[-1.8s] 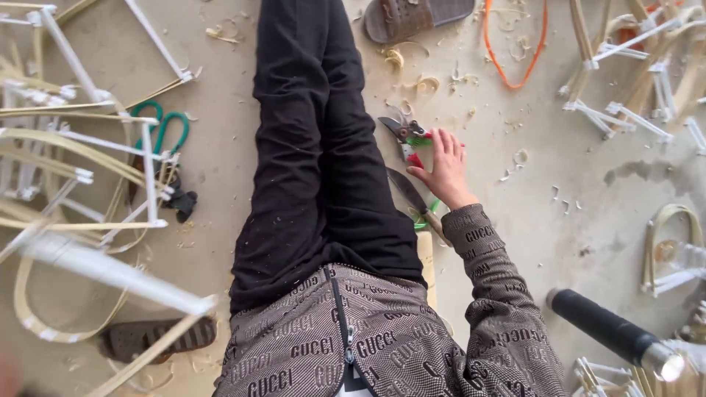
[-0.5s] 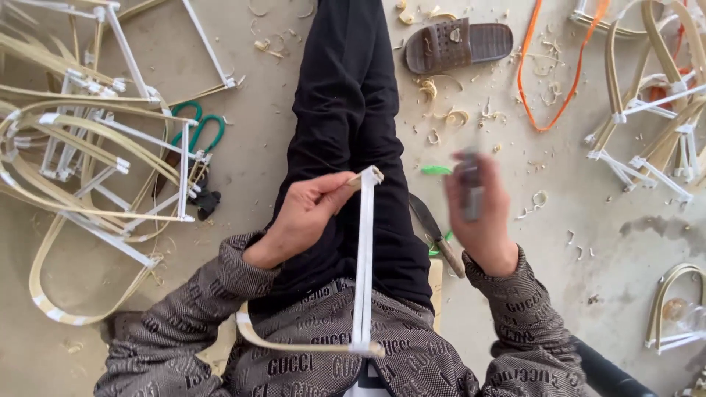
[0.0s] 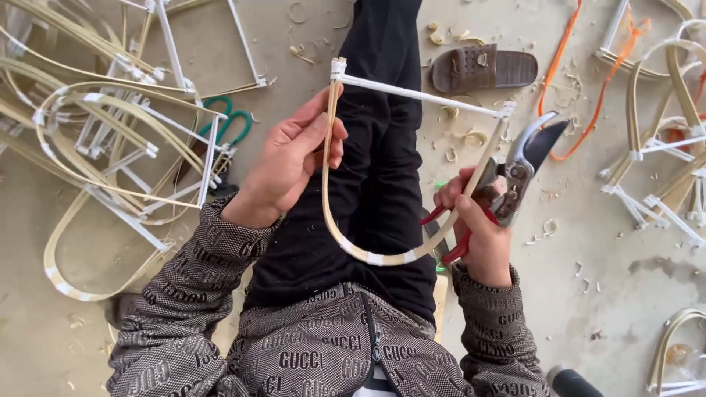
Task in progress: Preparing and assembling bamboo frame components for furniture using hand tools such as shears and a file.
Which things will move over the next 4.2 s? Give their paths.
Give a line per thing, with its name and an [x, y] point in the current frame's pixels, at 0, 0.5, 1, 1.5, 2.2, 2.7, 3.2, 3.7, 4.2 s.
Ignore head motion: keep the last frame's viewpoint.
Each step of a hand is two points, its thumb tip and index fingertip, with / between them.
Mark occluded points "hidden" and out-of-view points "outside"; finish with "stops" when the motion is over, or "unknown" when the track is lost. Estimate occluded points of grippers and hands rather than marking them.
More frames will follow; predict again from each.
red-handled pruning shears: [505, 187] [438, 175] [525, 180] [494, 159] [479, 185] stops
dark grey wiping cloth: [224, 193] [224, 193] [224, 193] hidden hidden [304, 199] [379, 200] [444, 171] [492, 142]
U-shaped bamboo frame with white crossbar: [408, 165] [373, 199] [328, 259] [271, 194] [229, 144] [235, 154] [450, 195] [488, 189] [512, 191]
left hand: [323, 116]/[340, 85] [402, 148]/[410, 107] [377, 182]/[392, 161] [251, 120]/[255, 102] [120, 120]/[109, 93] [155, 103]/[151, 76] [395, 96]/[404, 66] [406, 213]/[418, 188] [395, 224]/[412, 210]
right hand: [460, 204]/[462, 172] [403, 182]/[407, 161] [469, 183]/[485, 154] [468, 172]/[498, 150] [253, 218]/[234, 208] [352, 225]/[332, 197] [384, 210]/[377, 191] [432, 179]/[436, 163] [476, 146]/[474, 146]

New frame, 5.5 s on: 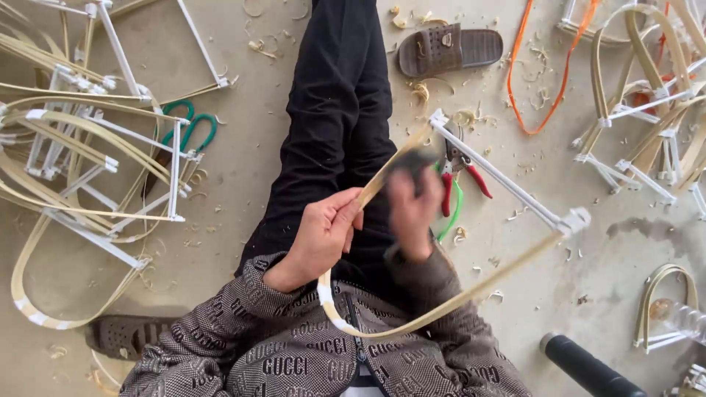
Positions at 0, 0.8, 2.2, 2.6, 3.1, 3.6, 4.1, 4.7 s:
dark grey wiping cloth: [410, 171] [428, 164] [395, 198] [368, 172] [371, 176] [393, 175] [424, 165] [440, 157]
U-shaped bamboo frame with white crossbar: [441, 226] [439, 240] [385, 118] [496, 219] [487, 229] [502, 247] [488, 213] [500, 189]
left hand: [358, 202]/[375, 191] [358, 216]/[372, 211] [282, 181]/[312, 176] [377, 270]/[370, 263] [384, 280]/[378, 269] [405, 299]/[399, 283] [404, 283]/[400, 271] [373, 228]/[384, 192]
right hand: [385, 178]/[390, 164] [426, 155]/[407, 151] [397, 189]/[384, 178] [350, 186]/[350, 177] [362, 185]/[359, 179] [371, 181]/[380, 164] [389, 171]/[391, 165] [416, 156]/[422, 153]

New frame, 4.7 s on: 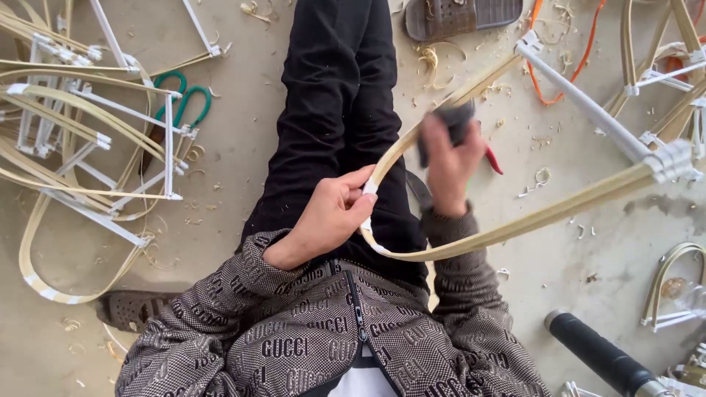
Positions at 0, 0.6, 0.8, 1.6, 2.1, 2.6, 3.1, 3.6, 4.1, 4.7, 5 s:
dark grey wiping cloth: [448, 126] [477, 115] [431, 150] [395, 175] [575, 137] [428, 143] [396, 145] [426, 132] [368, 184] [397, 164] [432, 134]
U-shaped bamboo frame with white crossbar: [513, 160] [486, 182] [484, 183] [460, 183] [602, 101] hidden hidden hidden hidden hidden hidden
U-shaped bamboo frame with white crossbar: [86, 135] [86, 135] [86, 135] [86, 135] [86, 135] [166, 105] [312, 161] [440, 192] [484, 186] [472, 189] [464, 186]
left hand: [375, 202]/[387, 164] [361, 213]/[373, 180] [359, 213]/[367, 181] [350, 208]/[361, 179] [117, 101]/[107, 77] [63, 31]/[74, 56] [310, 125]/[322, 128] [361, 173]/[376, 172] [352, 200]/[367, 188] [347, 209]/[361, 190] [344, 213]/[359, 196]
right hand: [422, 125]/[429, 121] [480, 102]/[474, 98] [417, 134]/[414, 129] [387, 171]/[382, 158] [595, 108]/[583, 103] [422, 126]/[414, 115] [388, 143]/[377, 121] [410, 119]/[405, 110] [366, 177]/[362, 158] [381, 157]/[385, 149] [425, 124]/[422, 122]

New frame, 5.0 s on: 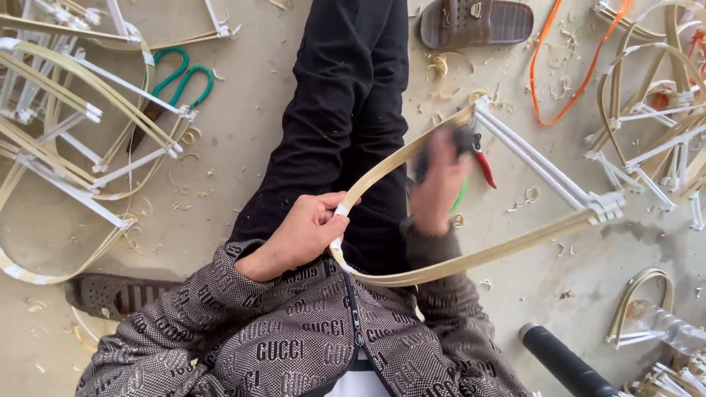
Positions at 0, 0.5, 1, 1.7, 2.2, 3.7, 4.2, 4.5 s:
dark grey wiping cloth: [443, 149] [447, 149] [376, 185] [433, 157] [396, 142] [417, 135] [393, 130] [486, 132]
U-shaped bamboo frame with white crossbar: [469, 204] [449, 212] [467, 211] [364, 69] [490, 169] [475, 170] [412, 161] [403, 164]
left hand: [347, 220]/[363, 203] [344, 221]/[361, 202] [349, 211]/[366, 195] [313, 111]/[346, 136] [373, 214]/[377, 209] [376, 222]/[382, 216] [375, 160]/[372, 121] [365, 166]/[376, 139]
right hand: [438, 138]/[434, 135] [456, 139]/[448, 129] [354, 188]/[361, 171] [447, 141]/[434, 129] [387, 132]/[381, 129] [417, 127]/[425, 110] [394, 131]/[385, 123] [464, 139]/[483, 111]

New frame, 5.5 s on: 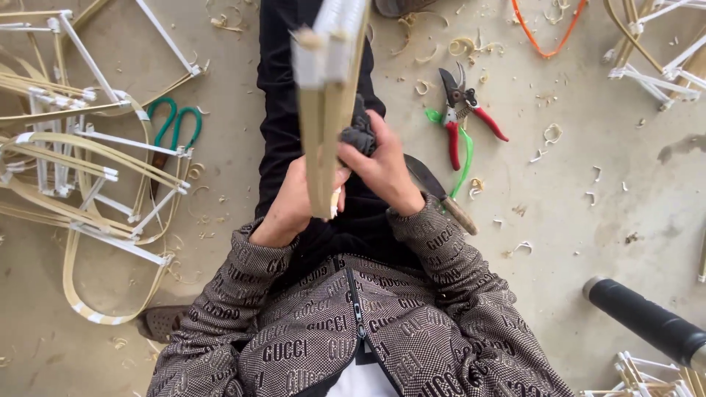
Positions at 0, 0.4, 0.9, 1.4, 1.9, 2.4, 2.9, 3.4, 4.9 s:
red-handled pruning shears: [462, 110] [462, 110] [462, 110] [462, 110] [462, 110] [462, 110] [462, 110] hidden [497, 119]
dark grey wiping cloth: [359, 130] [387, 99] [357, 164] [366, 162] [379, 136] [428, 125] [402, 116] [449, 92] [331, 215]
U-shaped bamboo frame with white crossbar: [329, 99] [353, 106] [342, 112] [357, 126] [346, 223] [279, 142] [299, 114] [327, 165] [298, 260]
left hand: [344, 170]/[350, 163] [352, 195]/[361, 185] [343, 203]/[352, 191] [343, 214]/[355, 200] [348, 185]/[354, 147] [255, 109]/[255, 78] [333, 187]/[291, 131] [349, 228]/[328, 188] [338, 169]/[351, 147]
right hand: [345, 137]/[352, 114] [383, 100]/[391, 81] [371, 139]/[374, 113] [372, 147]/[376, 126] [388, 132]/[391, 110] [411, 137]/[400, 109] [378, 116]/[390, 89] [433, 87]/[436, 77] [462, 142]/[468, 114]

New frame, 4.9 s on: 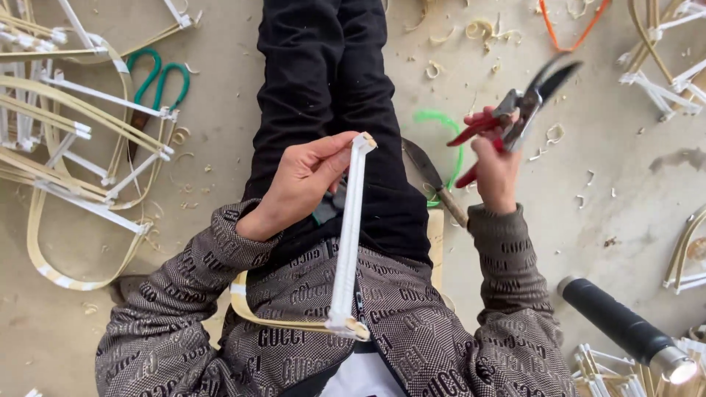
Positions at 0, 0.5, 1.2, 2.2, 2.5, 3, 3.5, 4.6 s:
red-handled pruning shears: [510, 124] [423, 146] [347, 173] [322, 130] stops
dark grey wiping cloth: [329, 206] [329, 206] [329, 206] [329, 206] [329, 206] [329, 206] [334, 197] [368, 139]
U-shaped bamboo frame with white crossbar: [314, 254] [299, 260] [250, 277] [421, 126] [434, 101] [470, 31] stops
U-shaped bamboo frame with white crossbar: [77, 138] [77, 138] [77, 138] [77, 138] [77, 138] [123, 171] [186, 147] [464, 123]
left hand: [348, 157]/[364, 135] [332, 158]/[347, 141] [307, 178]/[320, 154] [203, 114]/[173, 74] [129, 153]/[132, 137] [1, 103]/[30, 109] [197, 99]/[222, 72] [328, 181]/[337, 144]
right hand: [471, 142]/[479, 114] [405, 170]/[406, 116] [358, 186]/[337, 138] [490, 81]/[481, 79] [582, 73]/[568, 52] [311, 219]/[297, 185] [327, 202]/[320, 188] [385, 124]/[363, 93]

